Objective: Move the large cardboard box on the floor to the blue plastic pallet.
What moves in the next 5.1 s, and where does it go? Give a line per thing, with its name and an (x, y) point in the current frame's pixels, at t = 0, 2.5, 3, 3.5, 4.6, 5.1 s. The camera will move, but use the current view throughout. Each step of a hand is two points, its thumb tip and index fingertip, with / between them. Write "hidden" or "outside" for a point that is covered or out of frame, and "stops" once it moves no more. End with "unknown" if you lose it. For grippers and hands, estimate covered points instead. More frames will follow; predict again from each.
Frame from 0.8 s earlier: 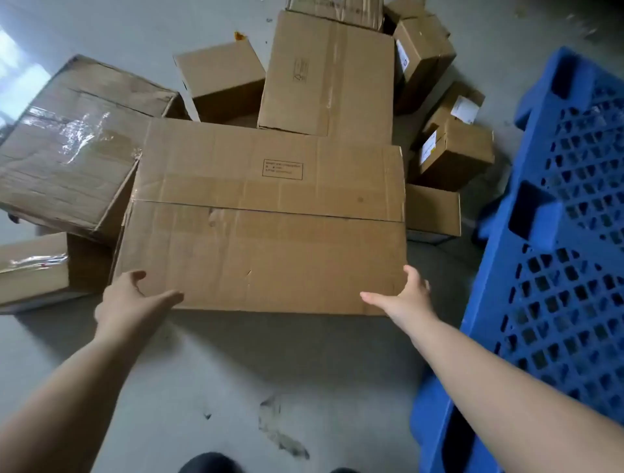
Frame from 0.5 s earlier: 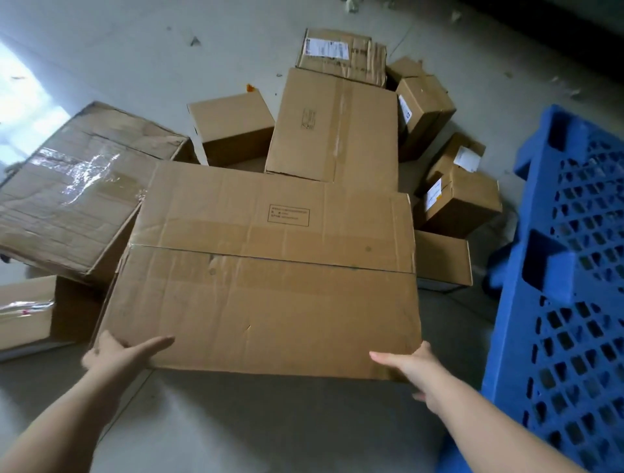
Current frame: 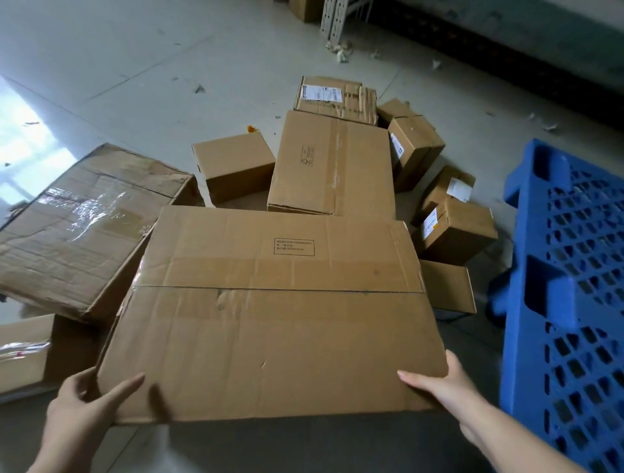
large wide cardboard box: (278, 307) outside outside (592, 340) (604, 283) (604, 283)

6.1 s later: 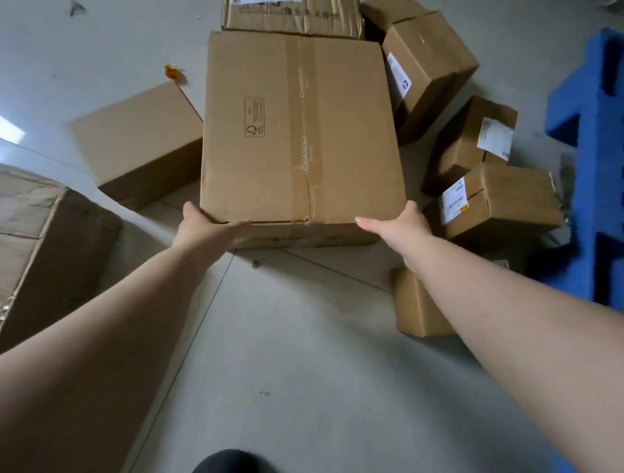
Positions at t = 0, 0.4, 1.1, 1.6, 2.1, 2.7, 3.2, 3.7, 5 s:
square cardboard box with CHANDO tape: (302, 137) (312, 142) (341, 229) (363, 213) outside outside outside outside outside
left hand: (249, 215)/(209, 209) (244, 160)/(195, 167) (258, 157)/(219, 191) (319, 61)/(279, 111) unknown
right hand: (354, 216)/(407, 199) (407, 164)/(438, 171) (501, 178)/(522, 207) (612, 88)/(599, 143) unknown

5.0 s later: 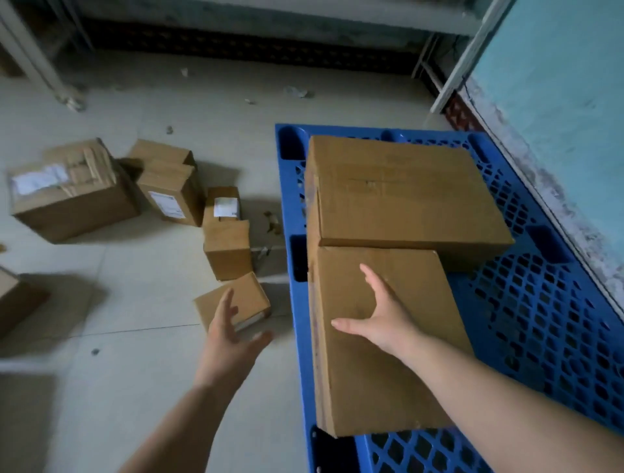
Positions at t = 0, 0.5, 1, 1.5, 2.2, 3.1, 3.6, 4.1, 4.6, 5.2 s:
left hand: (270, 330)/(233, 284) outside outside outside outside unknown
right hand: (330, 321)/(360, 260) outside outside outside outside unknown

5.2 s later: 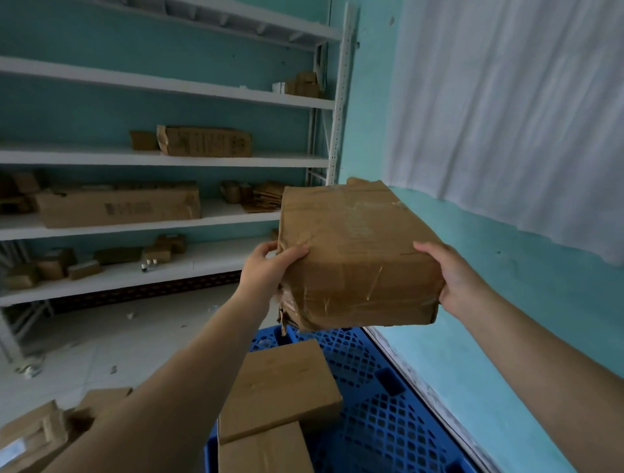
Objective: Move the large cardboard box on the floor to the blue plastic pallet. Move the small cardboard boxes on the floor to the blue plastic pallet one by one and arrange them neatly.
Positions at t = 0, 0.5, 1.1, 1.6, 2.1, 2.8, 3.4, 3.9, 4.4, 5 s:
worn crumpled cardboard box: (358, 254) (381, 242) (381, 269) (360, 324) (355, 378) hidden hidden (341, 455) stops
left hand: (307, 241)/(285, 241) (375, 233)/(343, 233) (396, 276)/(372, 275) (365, 339)/(350, 337) (360, 411)/(340, 402) unknown
right hand: (409, 241)/(413, 242) (454, 225)/(448, 228) (460, 259)/(455, 257) (421, 316)/(421, 311) (410, 394)/(404, 376) unknown

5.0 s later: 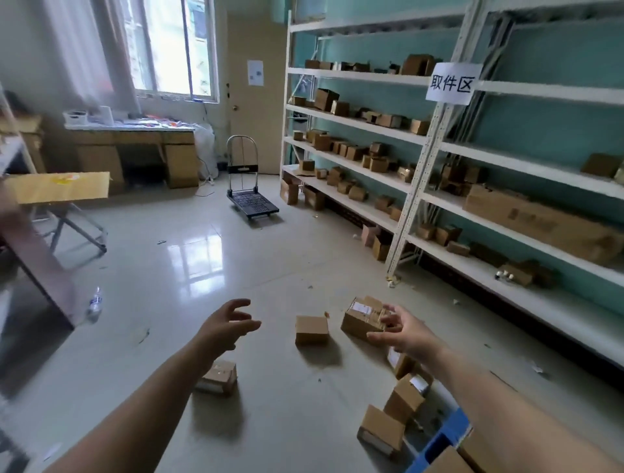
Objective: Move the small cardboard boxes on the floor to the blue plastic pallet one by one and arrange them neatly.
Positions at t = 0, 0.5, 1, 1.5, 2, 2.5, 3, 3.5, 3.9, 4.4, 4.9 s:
small taped box with shipping label: (216, 377) (216, 377) (216, 377) (216, 377) (216, 377) (216, 377) (232, 350) (315, 221) (374, 179) (432, 203) (486, 218)
left hand: (261, 321)/(253, 302) (170, 281)/(162, 268) (165, 227)/(160, 219) (189, 209)/(191, 205) (219, 253)/(222, 250) (198, 340)/(198, 333) (226, 338)/(224, 334) (301, 221)/(309, 203) (358, 178)/(382, 160) (415, 193)/(462, 179) (468, 207)/(520, 193)
right hand: (365, 336)/(378, 306) (240, 277)/(261, 254) (230, 235)/(248, 217) (224, 229)/(247, 223) (243, 265)/(266, 261) (219, 353)/(237, 342) (244, 361)/(246, 340) (321, 231)/(328, 209) (378, 184)/(399, 163) (436, 203)/(475, 187) (501, 221)/(542, 203)

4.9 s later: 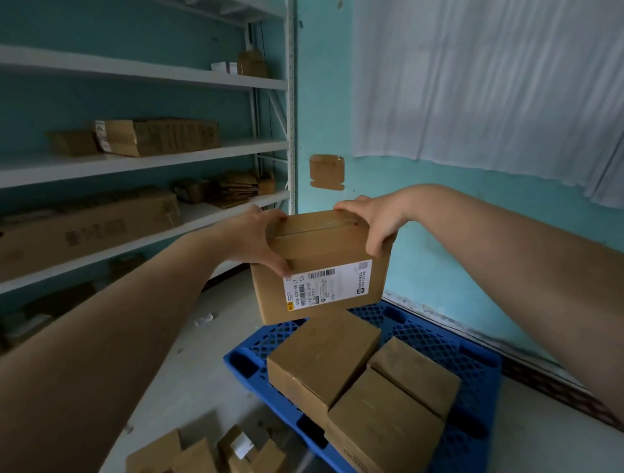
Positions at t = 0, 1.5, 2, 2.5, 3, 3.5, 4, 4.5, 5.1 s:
small taped box with shipping label: (322, 265) (314, 290) (332, 347) (342, 378) (346, 388) (348, 370) stops
small plain cardboard box: outside outside outside outside outside outside outside outside (224, 419)
left hand: (289, 274)/(288, 213) (316, 285)/(298, 262) (325, 335)/(309, 311) (333, 371)/(313, 347) (337, 372)/(315, 352) (276, 415)/(247, 412) outside outside (210, 418)/(195, 436)
right hand: (375, 254)/(333, 210) (344, 269)/(313, 252) (339, 317)/(323, 301) (349, 347)/(324, 335) (348, 361)/(323, 339) (280, 399)/(257, 376) outside outside (227, 394)/(237, 385)

